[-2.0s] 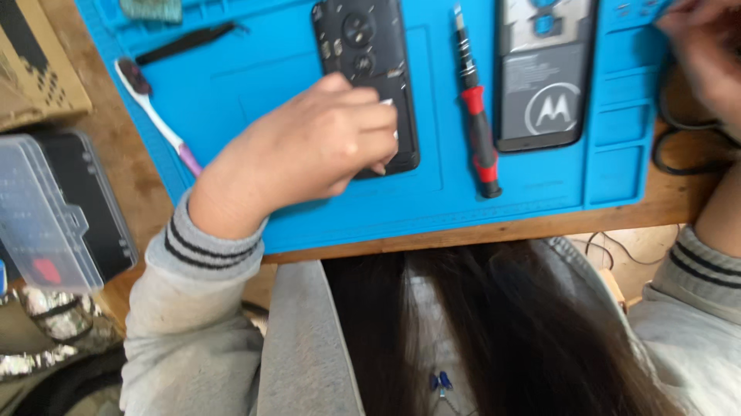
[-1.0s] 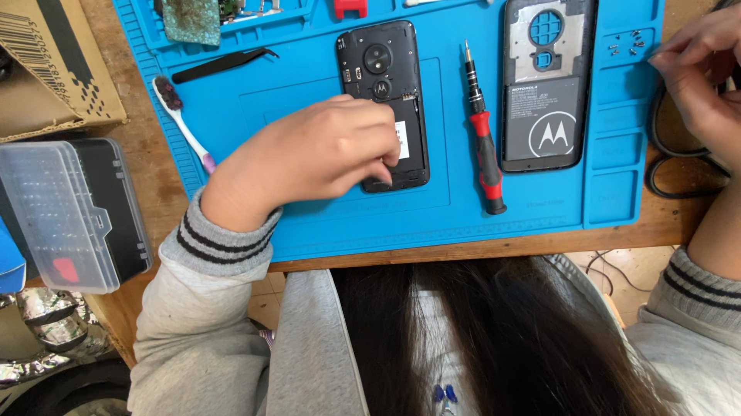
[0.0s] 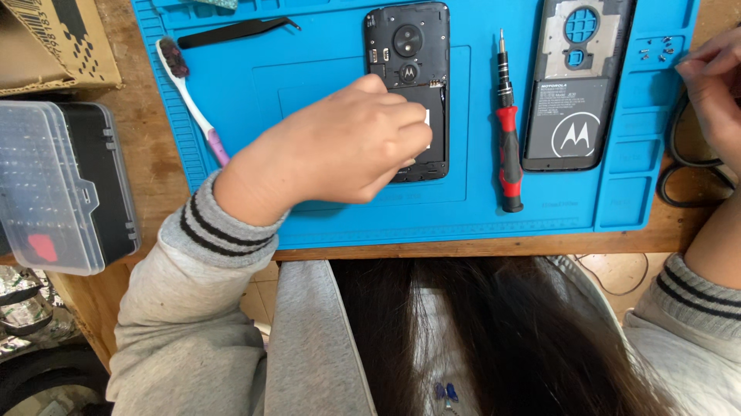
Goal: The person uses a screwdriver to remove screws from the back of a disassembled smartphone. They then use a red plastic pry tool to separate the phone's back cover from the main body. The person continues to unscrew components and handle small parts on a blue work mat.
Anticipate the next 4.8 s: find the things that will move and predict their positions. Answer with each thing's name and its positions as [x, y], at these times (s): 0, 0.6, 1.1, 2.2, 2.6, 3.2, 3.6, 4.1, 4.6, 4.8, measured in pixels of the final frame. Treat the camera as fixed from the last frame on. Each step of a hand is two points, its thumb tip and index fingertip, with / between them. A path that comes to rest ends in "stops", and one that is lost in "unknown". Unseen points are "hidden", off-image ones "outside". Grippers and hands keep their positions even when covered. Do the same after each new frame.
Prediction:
left hand: [403, 150]/[393, 153] [423, 175]/[405, 177] [436, 149]/[418, 159] [428, 110]/[424, 112] [429, 112]/[423, 113] [424, 121]/[423, 115] [428, 127]/[422, 120] [434, 135]/[433, 123] [436, 141]/[436, 129] [432, 141]/[431, 129]
right hand: [685, 63]/[700, 75] [453, 189]/[472, 162] [436, 162]/[426, 153] outside outside [732, 36]/[722, 7] [725, 25]/[717, 1] [720, 12]/[726, 13] [721, 42]/[739, 4] [723, 31]/outside

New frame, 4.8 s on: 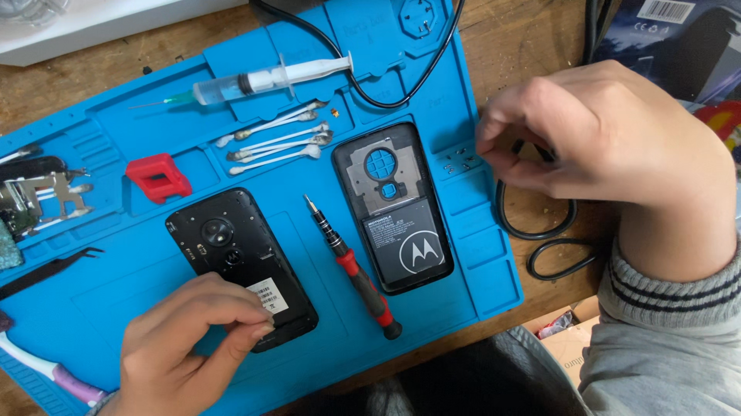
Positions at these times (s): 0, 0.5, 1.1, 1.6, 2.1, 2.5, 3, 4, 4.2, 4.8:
tiny screw: hidden hidden hidden hidden hidden hidden hidden [244, 357] [246, 360] [224, 358]
left hand: [265, 328]/[263, 314] [266, 322]/[261, 312] [270, 321]/[261, 312] [267, 320]/[261, 315] [267, 320]/[261, 315] [265, 323]/[262, 313] [268, 331]/[269, 315] [244, 379]/[225, 382] [227, 383]/[232, 385] [211, 378]/[213, 374]
right hand: [493, 148]/[492, 133] [503, 145]/[499, 99] [502, 162]/[488, 134] [498, 166]/[484, 137] [466, 158]/[454, 145] [448, 157]/[440, 143] [464, 164]/[459, 151] [264, 345]/[293, 329] [267, 345]/[299, 325] [299, 343]/[264, 291]

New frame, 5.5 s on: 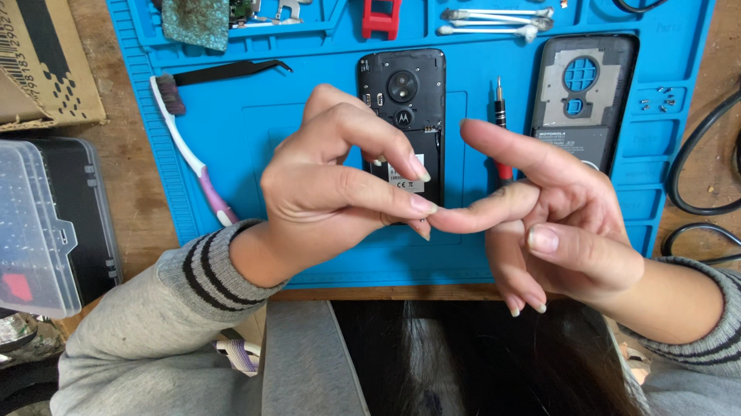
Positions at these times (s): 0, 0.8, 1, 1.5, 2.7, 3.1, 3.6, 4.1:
tiny screw: [437, 209] [410, 191] [406, 168] [397, 121] hidden hidden hidden hidden
left hand: [435, 219]/[426, 210] [410, 191]/[401, 186] [373, 142]/[385, 142] [396, 128]/[383, 120] [348, 130]/[334, 120] [334, 125]/[321, 112] [345, 143]/[332, 129] [357, 129]/[344, 116]
right hand: [536, 236]/[480, 128] [526, 201]/[522, 174] [530, 194]/[510, 210] [529, 196]/[496, 206] [497, 202]/[484, 210] [491, 212]/[483, 209] [485, 243]/[483, 210] [497, 207]/[483, 206]

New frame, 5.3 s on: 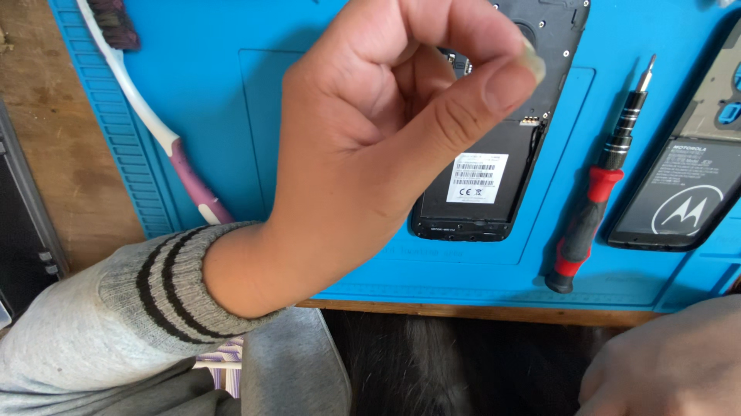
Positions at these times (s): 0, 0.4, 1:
left hand: [533, 89]/[513, 57] [529, 94]/[537, 69] [493, 47]/[520, 56]

